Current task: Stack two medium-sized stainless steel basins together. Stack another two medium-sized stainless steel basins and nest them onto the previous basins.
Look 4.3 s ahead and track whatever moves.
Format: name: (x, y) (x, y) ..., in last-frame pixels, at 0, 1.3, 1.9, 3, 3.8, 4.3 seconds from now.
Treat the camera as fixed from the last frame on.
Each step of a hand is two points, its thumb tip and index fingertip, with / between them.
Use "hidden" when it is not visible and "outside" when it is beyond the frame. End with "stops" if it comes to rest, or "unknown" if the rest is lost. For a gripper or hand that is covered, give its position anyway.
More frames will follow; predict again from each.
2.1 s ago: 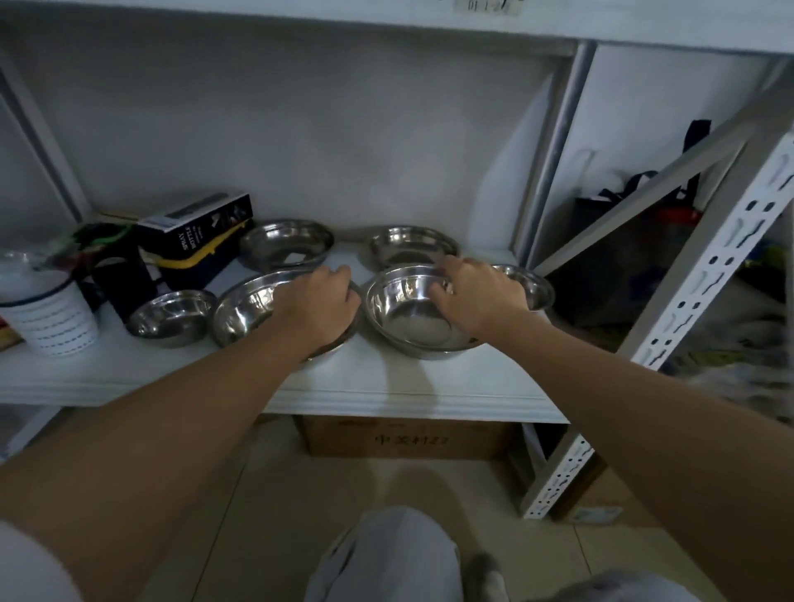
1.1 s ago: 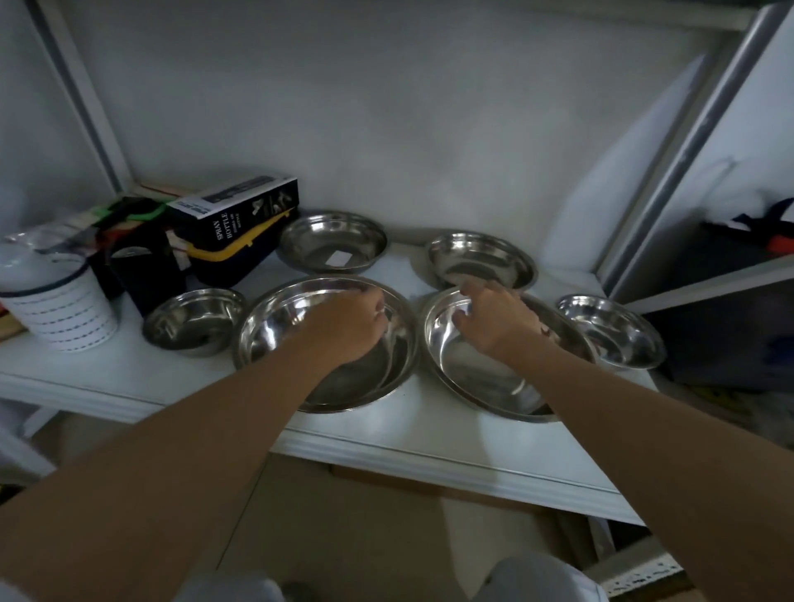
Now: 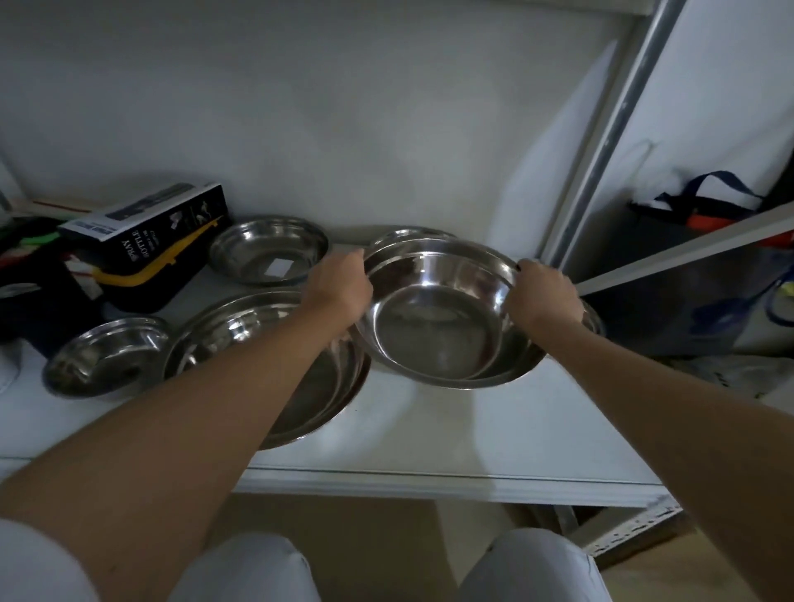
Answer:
large stainless steel basin: (267, 369) (332, 377) hidden hidden hidden hidden
large stainless steel basin: (444, 313) (331, 367) (345, 374) stops
medium steel basin with white sticker: (268, 252) (268, 252) (268, 252) (306, 260) (300, 269) (300, 269)
medium stainless steel basin: (412, 237) (412, 237) (412, 237) (425, 260) (307, 205) (309, 254)
left hand: (350, 270)/(358, 265) (256, 332)/(243, 318) (285, 284)/(286, 265) (351, 279)/(358, 287) (248, 228)/(252, 227) (256, 269)/(252, 274)
right hand: (515, 291)/(514, 281) (392, 335)/(397, 312) (439, 294)/(424, 273) (441, 279)/(446, 278) (350, 226)/(362, 219) (353, 261)/(362, 261)

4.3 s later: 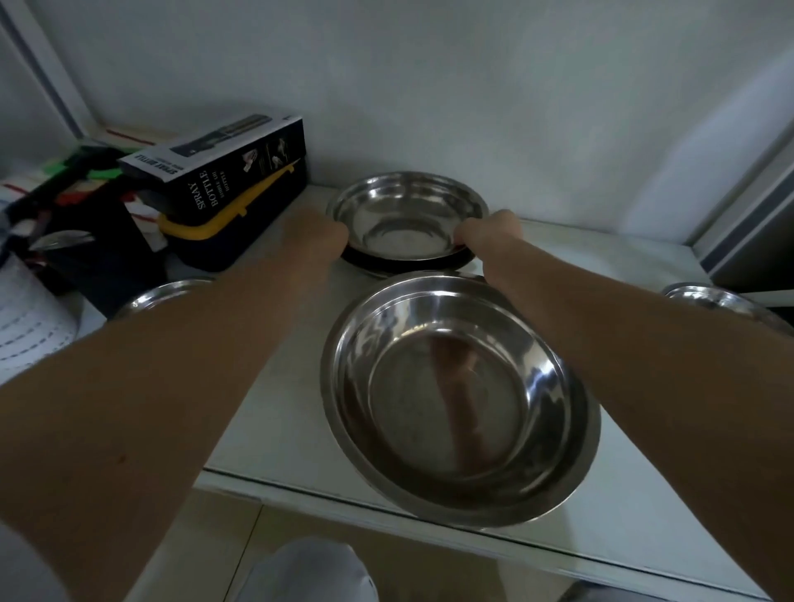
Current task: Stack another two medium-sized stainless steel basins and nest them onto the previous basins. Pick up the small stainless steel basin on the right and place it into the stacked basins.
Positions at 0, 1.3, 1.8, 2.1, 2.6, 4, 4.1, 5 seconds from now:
large stainless steel basin: (457, 400) (456, 391) (456, 375) stops
medium steel basin with white sticker: (404, 251) (404, 251) (408, 235) (409, 214) (422, 213) hidden hidden hidden
medium stainless steel basin: (407, 218) (406, 232) (408, 228) (409, 207) (422, 203) (453, 377) (452, 368) (452, 368)
small steel basin with red sticker: (726, 304) (726, 304) (726, 304) (726, 304) (726, 304) (726, 304) (726, 304) (696, 331)
left hand: (339, 232)/(332, 236) (370, 282)/(368, 312) (351, 218)/(333, 217) (351, 203)/(331, 202) (340, 196)/(328, 192) (372, 361)/(347, 325) (386, 347)/(365, 313) (697, 305)/(681, 281)
right hand: (461, 232)/(473, 233) (504, 283)/(511, 289) (459, 207)/(469, 199) (464, 192)/(466, 199) (499, 190)/(498, 189) (559, 364)/(565, 336) (576, 364)/(578, 330) outside/(785, 333)

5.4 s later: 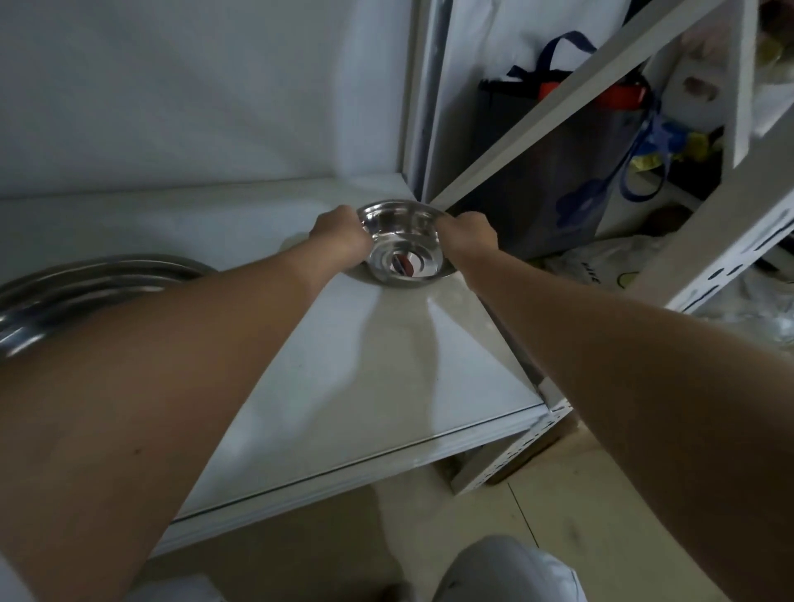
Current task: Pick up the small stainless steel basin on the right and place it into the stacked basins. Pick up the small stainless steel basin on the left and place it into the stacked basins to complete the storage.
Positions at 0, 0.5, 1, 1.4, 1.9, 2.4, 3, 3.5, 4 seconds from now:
small steel basin with red sticker: (402, 243) (254, 200) (135, 345) (152, 362) stops
small stainless steel basin: outside outside outside outside outside outside outside outside (73, 374)
left hand: (357, 235)/(353, 233) (135, 185)/(148, 186) outside outside outside outside outside outside outside/(21, 341)
right hand: (438, 222)/(437, 234) (284, 175)/(314, 178) (114, 330)/(147, 331) (139, 340)/(175, 332) outside outside outside (72, 257)/(91, 275) (137, 323)/(153, 322)

